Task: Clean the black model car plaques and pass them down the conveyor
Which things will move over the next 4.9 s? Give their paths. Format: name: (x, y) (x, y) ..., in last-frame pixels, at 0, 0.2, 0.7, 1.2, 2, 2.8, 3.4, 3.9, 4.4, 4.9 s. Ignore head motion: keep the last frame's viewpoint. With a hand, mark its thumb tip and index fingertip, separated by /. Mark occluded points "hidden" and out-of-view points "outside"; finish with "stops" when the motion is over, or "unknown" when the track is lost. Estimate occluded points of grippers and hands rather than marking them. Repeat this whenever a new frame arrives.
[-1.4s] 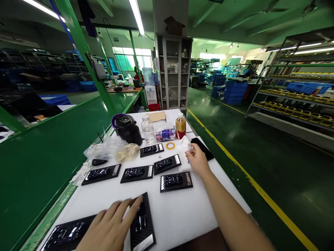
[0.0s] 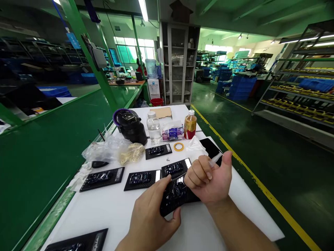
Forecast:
black model car plaque: (178, 193) (177, 192) (177, 194) (176, 193) (177, 194) (101, 214) (90, 204) (95, 196) (89, 201) (89, 201)
clear plastic syringe: (214, 160) (213, 161) (209, 164) (209, 164) (204, 163) (198, 151) (207, 149) (203, 147) (207, 145) (206, 147)
left hand: (171, 204)/(170, 178) (171, 202)/(169, 177) (171, 203)/(170, 179) (171, 203)/(170, 179) (172, 203)/(171, 179) (99, 220)/(101, 182) (84, 213)/(84, 179) (90, 205)/(91, 176) (169, 163)/(168, 161) (174, 160)/(171, 158)
right hand: (229, 149)/(212, 178) (224, 148)/(211, 178) (216, 151)/(207, 179) (217, 149)/(207, 180) (214, 153)/(200, 182) (197, 147)/(196, 154) (212, 141)/(205, 147) (203, 143)/(200, 150) (202, 146)/(211, 137) (215, 150)/(219, 144)

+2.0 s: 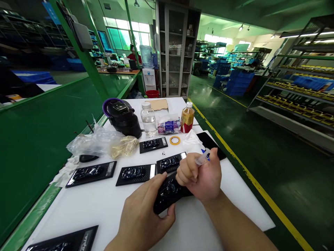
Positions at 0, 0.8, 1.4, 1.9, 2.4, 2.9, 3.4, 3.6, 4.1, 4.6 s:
black model car plaque: (173, 190) (87, 215) (77, 202) (83, 194) (76, 199) stops
clear plastic syringe: (202, 159) (195, 146) (204, 144) (200, 142) (204, 140) (203, 142) (202, 143) stops
tiny black model part: hidden hidden hidden hidden hidden hidden (162, 144) (174, 153) (176, 158) (169, 165)
left hand: (167, 199)/(167, 175) (86, 220)/(87, 180) (70, 211)/(69, 176) (77, 203)/(78, 172) (164, 158)/(163, 156) (170, 155)/(166, 153) (166, 145)/(162, 148) (173, 150)/(170, 151) (176, 157)/(176, 158) (169, 164)/(166, 169)
right hand: (214, 148)/(198, 179) (194, 141)/(193, 149) (210, 136)/(202, 142) (200, 138)/(197, 144) (199, 140)/(209, 132) (214, 145)/(218, 138) (203, 147)/(204, 142) (181, 156)/(177, 159) (176, 162)/(175, 164) (170, 168)/(169, 171)

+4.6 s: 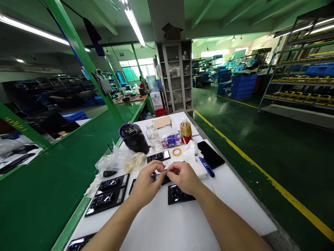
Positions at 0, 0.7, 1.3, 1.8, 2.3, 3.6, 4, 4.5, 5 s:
black model car plaque: (135, 185) (135, 185) (135, 185) (139, 189) (133, 230) (126, 250) outside outside outside
black model car plaque: (81, 243) (81, 243) (81, 243) (81, 243) (79, 235) (89, 228) stops
tiny black model part: (166, 172) (150, 212) outside outside (101, 250) (129, 247) (128, 241) hidden hidden
left hand: (166, 171)/(164, 175) (151, 208)/(151, 222) outside outside (97, 248)/outside outside/(128, 250) (125, 246)/(125, 238) (126, 242)/(123, 229) (123, 244)/(119, 228)
right hand: (167, 174)/(166, 177) (154, 216)/(154, 216) outside (155, 190)/(150, 175) (160, 233)/(154, 210) outside outside/(129, 250) outside/(132, 250) outside

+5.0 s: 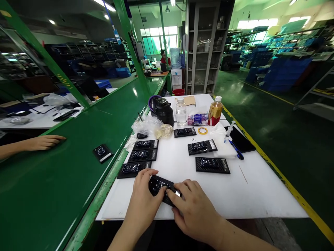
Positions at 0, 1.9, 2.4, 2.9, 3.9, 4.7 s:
black model car plaque: (164, 190) hidden (95, 169) hidden hidden hidden
black model car plaque: (103, 153) (85, 173) (123, 164) (181, 151) (200, 139) (202, 144)
clear plastic syringe: (230, 130) (230, 130) (223, 127) (244, 109) (233, 132) (232, 132)
left hand: (161, 185)/(157, 174) (80, 175)/(97, 162) unknown
right hand: (175, 209)/(166, 192) (219, 168)/(215, 157) (221, 128)/(218, 125) (248, 109)/(238, 104) (245, 117)/(230, 142) (243, 118)/(229, 141)

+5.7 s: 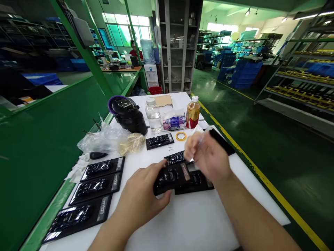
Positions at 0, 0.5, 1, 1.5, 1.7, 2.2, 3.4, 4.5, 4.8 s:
black model car plaque: (172, 178) (144, 164) (142, 160) stops
black model car plaque: (160, 141) (160, 141) (160, 141) (161, 139) (160, 139) (151, 177) (145, 236) (169, 235) (169, 235)
black model car plaque: (176, 158) (176, 158) (176, 158) (176, 158) (176, 158) (176, 158) (152, 188) (152, 219) (160, 206)
black model car plaque: (194, 182) (194, 182) (194, 182) (194, 182) (194, 182) (194, 182) (194, 182) (169, 187) (161, 193)
clear plastic syringe: (202, 137) (203, 132) (201, 130) (196, 130) (195, 129) (207, 131) (201, 136) stops
left hand: (164, 187)/(165, 161) (142, 170)/(138, 147) (136, 164)/(138, 142) (158, 144)/(158, 134) (163, 141)/(161, 132) (147, 185)/(154, 154) outside/(138, 221) outside/(136, 211) unknown
right hand: (205, 132)/(196, 148) (204, 126)/(202, 130) (207, 125)/(202, 129) (199, 130)/(197, 134) (196, 131)/(195, 134) (216, 131)/(220, 126) (162, 201)/(147, 176) (181, 192)/(169, 177) (176, 194)/(158, 179)

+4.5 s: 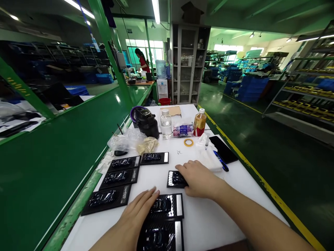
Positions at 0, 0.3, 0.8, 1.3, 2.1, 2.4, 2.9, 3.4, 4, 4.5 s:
black model car plaque: (164, 206) (172, 197) stops
tiny black model part: hidden hidden hidden hidden (179, 157) (180, 159) (181, 163) (181, 163) (184, 166) (164, 185)
right hand: (189, 187)/(179, 174) (185, 188)/(170, 175) (184, 167)/(175, 160) (200, 146)/(195, 148) (181, 160)/(179, 162) (181, 161)/(180, 163) (182, 165)/(181, 168) (181, 165)/(181, 168) (185, 167)/(184, 169) (196, 202)/(188, 183)

